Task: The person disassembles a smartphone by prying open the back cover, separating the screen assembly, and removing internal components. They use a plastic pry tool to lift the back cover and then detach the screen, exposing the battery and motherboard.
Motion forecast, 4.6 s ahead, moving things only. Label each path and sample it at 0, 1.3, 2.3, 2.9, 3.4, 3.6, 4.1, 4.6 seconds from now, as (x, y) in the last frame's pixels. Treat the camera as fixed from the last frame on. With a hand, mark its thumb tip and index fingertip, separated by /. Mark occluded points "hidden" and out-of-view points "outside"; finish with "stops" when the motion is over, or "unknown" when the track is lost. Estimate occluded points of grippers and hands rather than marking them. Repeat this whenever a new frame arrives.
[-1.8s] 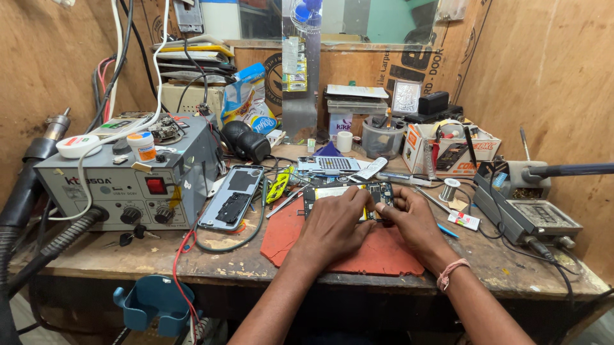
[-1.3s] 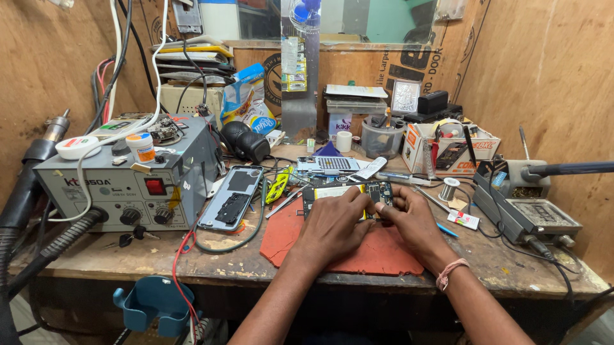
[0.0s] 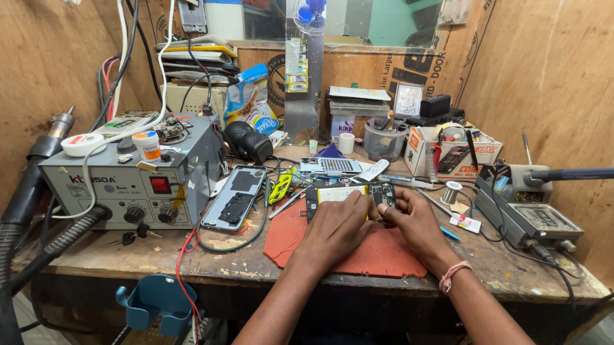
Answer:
opened smartphone with exposed battery: (351, 201) (365, 195) (376, 192) (371, 182) (365, 178) (366, 177) (366, 177) (384, 188)
left hand: (375, 225)/(366, 211) (354, 210)/(350, 207) (371, 213)/(364, 203) (373, 197)/(365, 190) (372, 201)/(376, 197) (369, 200)/(375, 194) (366, 201)/(370, 197) (359, 196)/(353, 181)
right hand: (381, 205)/(378, 197) (394, 199)/(395, 191) (412, 180)/(394, 184) (384, 170)/(359, 182) (372, 176)/(360, 191) (372, 178)/(357, 188) (369, 178)/(353, 178) (413, 170)/(378, 171)

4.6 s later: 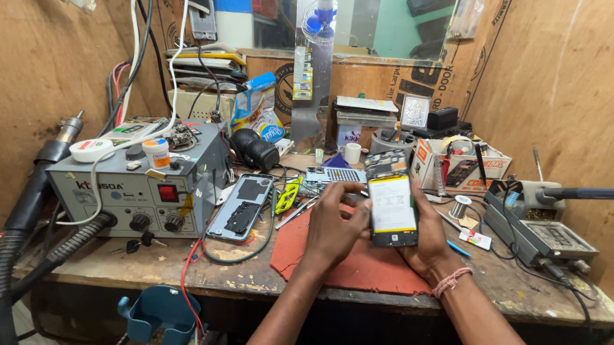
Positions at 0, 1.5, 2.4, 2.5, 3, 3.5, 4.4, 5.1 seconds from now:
opened smartphone with exposed battery: (390, 199) (388, 204) (371, 200) (369, 198) (372, 191) (375, 190) (373, 192) (378, 190)
left hand: (365, 207)/(359, 192) (354, 199)/(358, 194) (381, 221)/(378, 227) (382, 219)/(381, 223) (382, 208)/(386, 211) (391, 203)/(392, 207) (393, 204)/(388, 215) (399, 203)/(390, 215)
right hand: (420, 182)/(384, 182) (413, 187)/(372, 191) (376, 191)/(361, 207) (376, 190)/(365, 209) (383, 186)/(377, 213) (392, 181)/(392, 212) (394, 183)/(387, 207) (410, 179)/(381, 188)

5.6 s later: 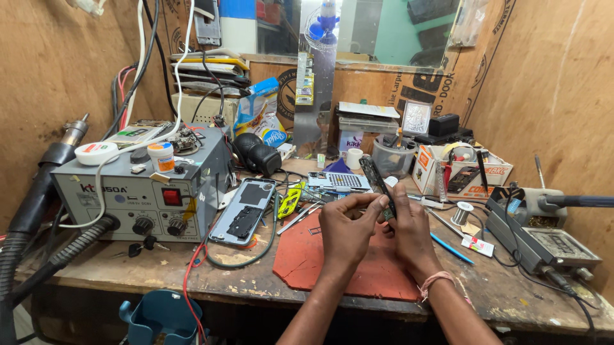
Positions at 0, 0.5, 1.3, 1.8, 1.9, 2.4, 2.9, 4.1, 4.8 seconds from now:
opened smartphone with exposed battery: (379, 190) (375, 192) (399, 200) (399, 206) (398, 208) (366, 223) (351, 220) (380, 197) (358, 234)
left hand: (385, 198)/(383, 195) (380, 197)/(372, 193) (375, 208)/(373, 205) (383, 221)/(383, 215) (372, 212)/(374, 206) (344, 198)/(346, 203) (325, 198)/(302, 192) (300, 200)/(300, 197) (342, 201)/(342, 200)
right hand: (402, 187)/(377, 200) (397, 188)/(376, 196) (426, 184)/(392, 184) (426, 197)/(401, 190) (427, 195)/(399, 193) (391, 193)/(371, 201) (363, 247)/(365, 214) (396, 217)/(385, 198) (368, 244)/(361, 216)

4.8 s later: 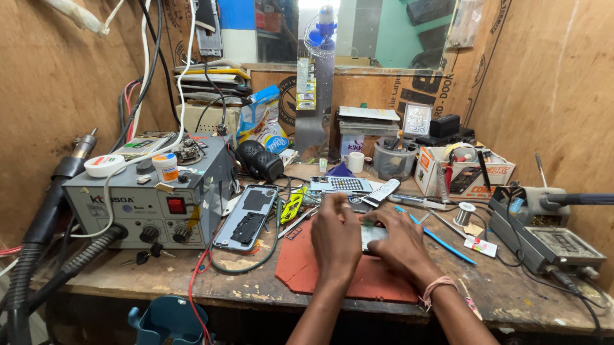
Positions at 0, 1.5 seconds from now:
left hand: (344, 205)/(345, 203) (393, 179)/(392, 172)
right hand: (373, 247)/(365, 219) (389, 218)/(379, 203)

